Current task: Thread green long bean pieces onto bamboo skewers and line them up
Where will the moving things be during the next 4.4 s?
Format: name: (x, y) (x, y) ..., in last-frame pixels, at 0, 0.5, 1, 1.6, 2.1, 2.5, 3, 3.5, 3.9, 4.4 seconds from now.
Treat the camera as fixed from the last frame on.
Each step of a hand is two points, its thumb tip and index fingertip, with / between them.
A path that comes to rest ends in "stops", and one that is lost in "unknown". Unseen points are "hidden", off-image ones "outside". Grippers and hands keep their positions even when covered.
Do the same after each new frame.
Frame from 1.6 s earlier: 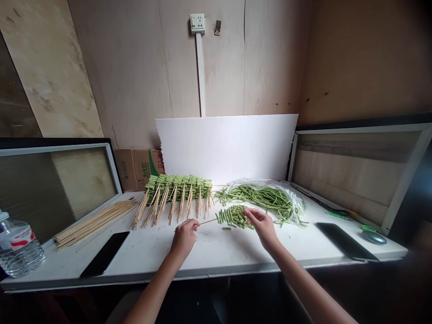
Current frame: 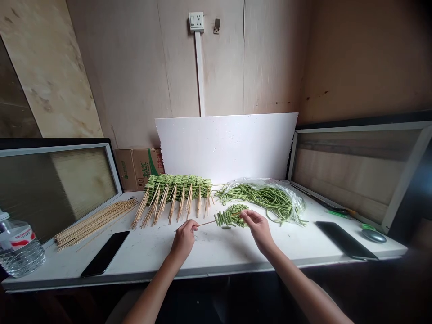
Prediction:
short green bean piece: (240, 214) (240, 214) (238, 214) (238, 217) (236, 217) (234, 219) (233, 221) hidden hidden hidden
short green bean piece: (226, 228) (226, 228) (226, 228) (226, 228) (226, 228) (226, 228) (226, 228) (226, 228) (226, 224) (241, 209)
right hand: (242, 212)/(239, 214) (241, 213)/(239, 215) (240, 213)/(238, 215) (238, 215)/(237, 218) (237, 216)/(236, 218) (235, 218)/(235, 223) (234, 219)/(234, 224) (228, 226)/(227, 221) (227, 223)/(228, 224) (243, 209)/(241, 208)

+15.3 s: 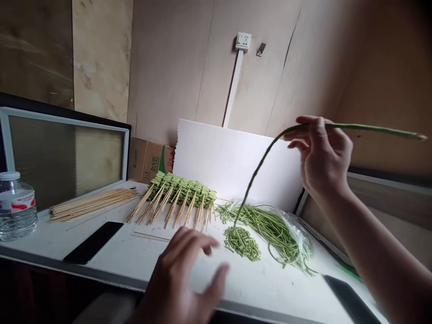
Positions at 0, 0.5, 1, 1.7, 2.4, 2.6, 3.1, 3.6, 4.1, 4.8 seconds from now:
long green bean: (287, 131) (254, 166) (198, 252) (172, 260) (177, 262) (176, 262) (178, 262) (179, 263) stops
left hand: (212, 283)/(209, 249) (183, 213)/(183, 222) (150, 232)/(160, 228) (229, 255)/(233, 259) (231, 258)/(233, 262) (231, 262)/(234, 266) (231, 269)/(219, 284) (232, 273)/(216, 289) (226, 265)/(228, 274) (230, 265)/(225, 279)
right hand: (317, 118)/(297, 120) (300, 147)/(278, 146) (247, 229)/(239, 231) (215, 260)/(215, 269) (237, 254)/(234, 256) (237, 254)/(234, 259) (234, 263)/(232, 266) (230, 268)/(229, 270) (236, 259)/(229, 270) (231, 263)/(229, 267)

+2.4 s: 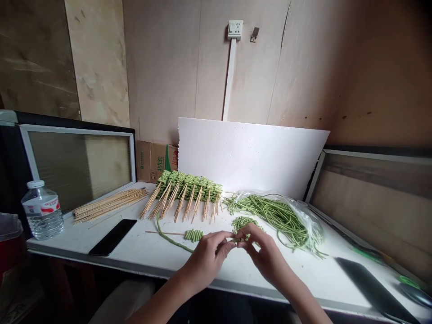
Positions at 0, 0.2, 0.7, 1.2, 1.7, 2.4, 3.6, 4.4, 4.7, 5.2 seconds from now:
long green bean: (186, 248) (185, 248) (187, 249) (187, 250) (188, 250) (190, 251) (189, 253) (189, 254) (189, 255) (186, 258)
left hand: (235, 242)/(238, 246) (236, 245)/(239, 250) (237, 252)/(227, 267) (237, 255)/(224, 271) (232, 249)/(235, 258) (235, 248)/(232, 262) (231, 240)/(235, 241) (232, 241)/(234, 245) (235, 247)/(234, 252) (235, 250)/(235, 251)
right hand: (241, 239)/(239, 241) (242, 238)/(239, 243) (238, 246)/(238, 250) (235, 251)/(235, 254) (241, 243)/(235, 254) (236, 247)/(235, 251) (260, 222)/(261, 220) (259, 213)/(257, 221) (244, 245)/(233, 228) (237, 252)/(237, 251)

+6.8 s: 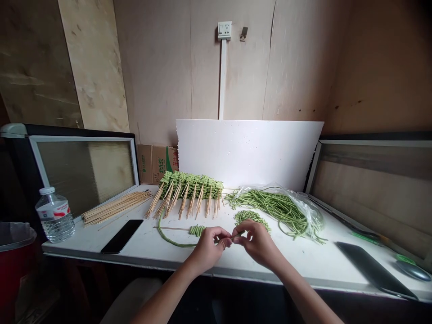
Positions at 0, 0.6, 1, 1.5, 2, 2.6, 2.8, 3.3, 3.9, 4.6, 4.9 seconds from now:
left hand: (234, 238)/(234, 240) (226, 229)/(230, 227) (228, 231)/(222, 222) (229, 234)/(229, 235) (227, 237)/(230, 246) (225, 233)/(230, 238) (224, 229)/(228, 230) (225, 233)/(228, 231) (229, 235)/(229, 234) (226, 244)/(231, 254) (228, 244)/(232, 252)
right hand: (235, 237)/(231, 237) (238, 230)/(241, 232) (241, 218)/(237, 228) (234, 232)/(233, 230) (231, 234)/(230, 238) (235, 231)/(234, 232) (238, 231)/(238, 232) (239, 232)/(243, 236) (233, 232)/(232, 232) (234, 239)/(230, 244) (231, 239)/(231, 242)

